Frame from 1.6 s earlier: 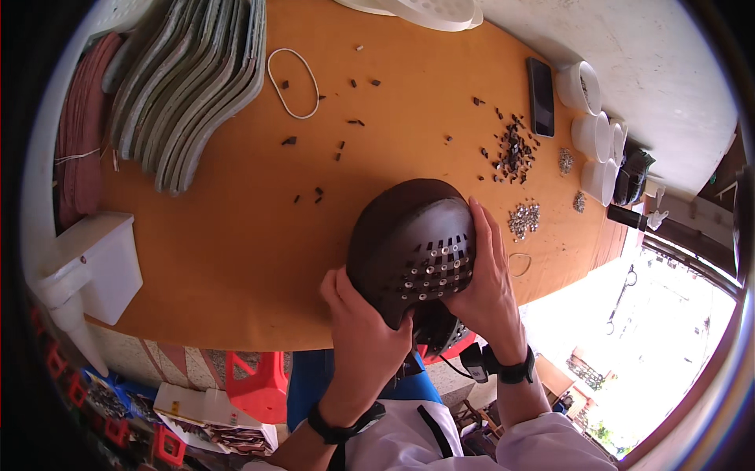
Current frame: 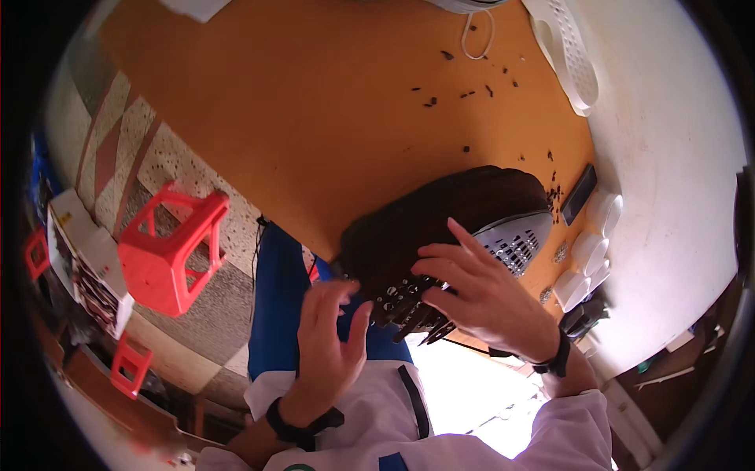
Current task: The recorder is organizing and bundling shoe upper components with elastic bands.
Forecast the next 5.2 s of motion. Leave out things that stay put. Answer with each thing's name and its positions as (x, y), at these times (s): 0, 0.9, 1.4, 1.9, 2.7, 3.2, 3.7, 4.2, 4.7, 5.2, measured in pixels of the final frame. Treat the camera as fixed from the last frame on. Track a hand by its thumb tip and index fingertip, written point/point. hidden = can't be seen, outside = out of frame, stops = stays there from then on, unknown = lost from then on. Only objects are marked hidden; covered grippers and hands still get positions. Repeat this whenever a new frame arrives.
left hand: (379, 314)/(364, 289) (376, 303)/(363, 285) (393, 320)/(388, 307) (390, 314)/(380, 294) (389, 313)/(387, 297) (394, 322)/(393, 306) (385, 314)/(383, 299) (397, 323)/(391, 304) (402, 327)/(389, 315) (380, 301)/(360, 281)
right hand: (440, 308)/(432, 293) (446, 298)/(441, 292) (445, 301)/(438, 294) (454, 311)/(446, 313) (441, 303)/(426, 298) (441, 300)/(449, 300) (454, 311)/(440, 306) (448, 311)/(431, 306) (447, 316)/(436, 309) (455, 308)/(444, 312)

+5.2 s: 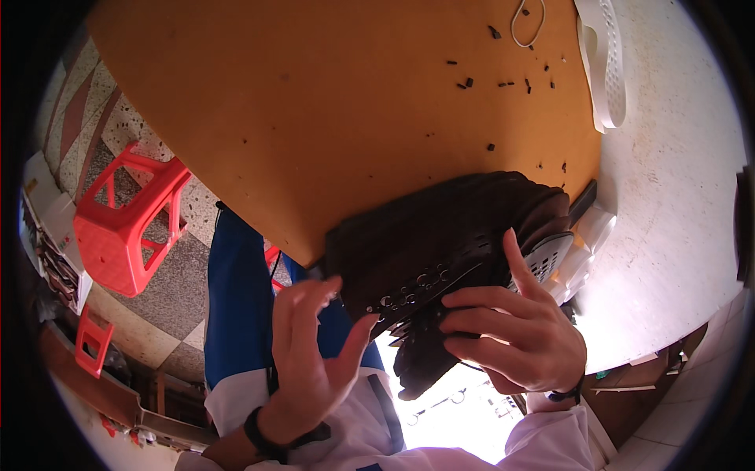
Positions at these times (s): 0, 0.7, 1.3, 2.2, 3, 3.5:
left hand: (372, 322)/(352, 302) (359, 316)/(348, 298) (401, 357)/(403, 347) (361, 327)/(352, 308) (355, 309)/(345, 295) (373, 338)/(370, 318)
right hand: (466, 342)/(457, 348) (461, 337)/(454, 341) (461, 336)/(444, 328) (459, 339)/(446, 336) stops

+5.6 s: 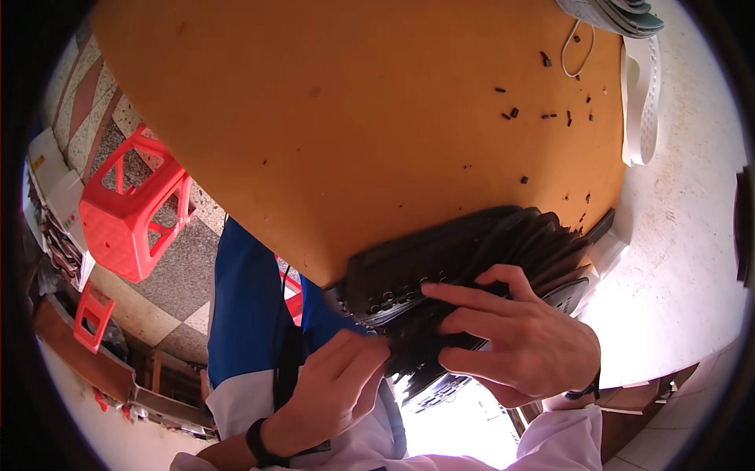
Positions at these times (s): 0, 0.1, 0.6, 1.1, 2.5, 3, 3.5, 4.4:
left hand: (379, 361)/(385, 350) (380, 360)/(386, 344) (373, 339)/(373, 327) (356, 293)/(353, 272) (387, 343)/(382, 312) (372, 332)/(363, 301) (377, 351)/(378, 331) (379, 360)/(388, 349)
right hand: (476, 368)/(459, 361) (476, 365)/(461, 359) (482, 371)/(452, 360) (467, 360)/(444, 348) (471, 354)/(452, 348) (475, 356)/(461, 352) (463, 361)/(446, 353) (449, 360)/(414, 323)

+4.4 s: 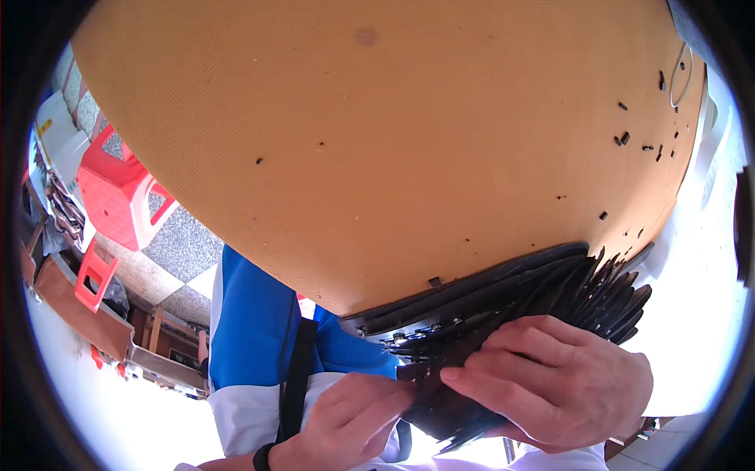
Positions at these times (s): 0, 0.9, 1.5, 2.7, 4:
stack of dark brown studded shoe uppers: (495, 326) (496, 325) (497, 326) (529, 267) (498, 273)
left hand: (394, 399)/(409, 394) (381, 368)/(368, 336) (398, 379)/(403, 370) (450, 313)/(531, 225) (438, 288)/(435, 242)
right hand: (480, 422)/(450, 382) (490, 432)/(469, 375) (491, 430)/(477, 369) (457, 323)/(516, 311) (456, 320)/(448, 278)

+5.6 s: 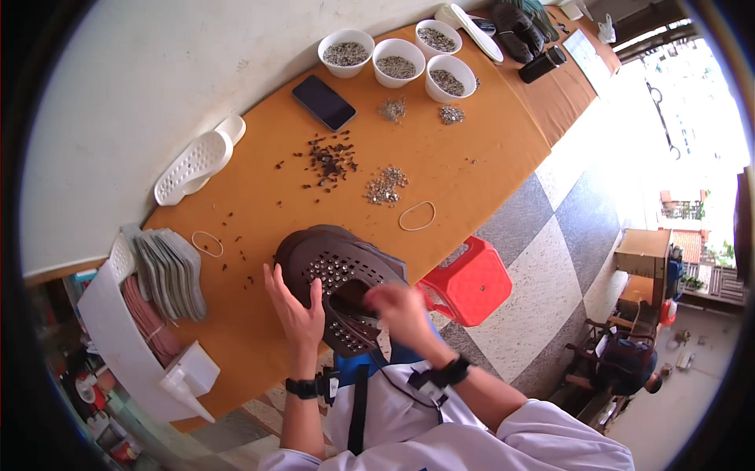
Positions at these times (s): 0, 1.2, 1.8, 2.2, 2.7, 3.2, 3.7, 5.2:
white elastic band: (416, 217) hidden (455, 357) (444, 333) (455, 319) (452, 311) (422, 312) (411, 277)
left hand: (314, 282)/(280, 264) (473, 328)/(453, 309) (428, 361)/(429, 375) (414, 326)/(410, 340) (428, 313)/(432, 323) (413, 309)/(395, 313) (390, 287)/(380, 278) (363, 289)/(371, 287)
right hand: (379, 289)/(374, 288) (467, 315)/(463, 313) (509, 352)/(482, 366) (464, 343)/(452, 351) (471, 292)/(439, 277) (429, 301)/(415, 295) (397, 293)/(402, 288) (371, 294)/(377, 260)

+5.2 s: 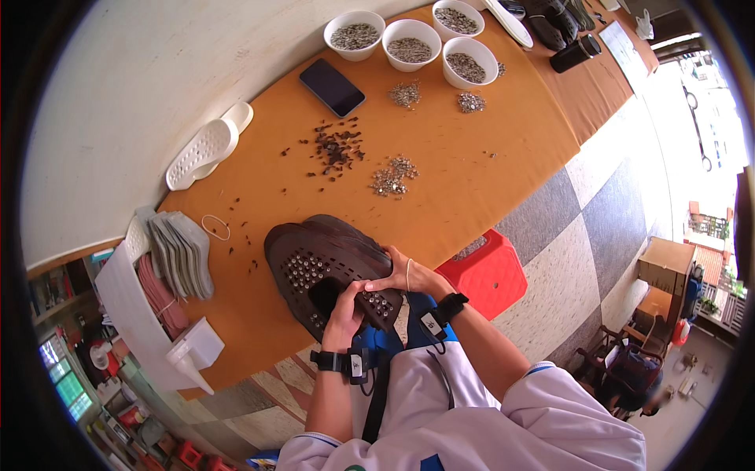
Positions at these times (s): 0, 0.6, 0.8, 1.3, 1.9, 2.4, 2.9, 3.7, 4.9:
white elastic band: (408, 274) (409, 275) (410, 275) (414, 272) (412, 288) (420, 290) (402, 286) (414, 301) (401, 288)
left hand: (360, 282)/(369, 281) (376, 294)/(355, 288) (404, 295)/(397, 291) (423, 291)/(431, 303) (372, 325)/(404, 337) (397, 316)/(405, 349) (364, 311)/(399, 320) (371, 329)/(397, 314) (341, 319)/(370, 297)
right hand: (365, 289)/(379, 252) (368, 284)/(369, 252) (366, 284)/(367, 255) (367, 277)/(368, 251) (369, 277)/(366, 256) (369, 279)/(365, 248) (371, 279)/(366, 248) (372, 277)/(368, 247) (379, 279)/(372, 251)

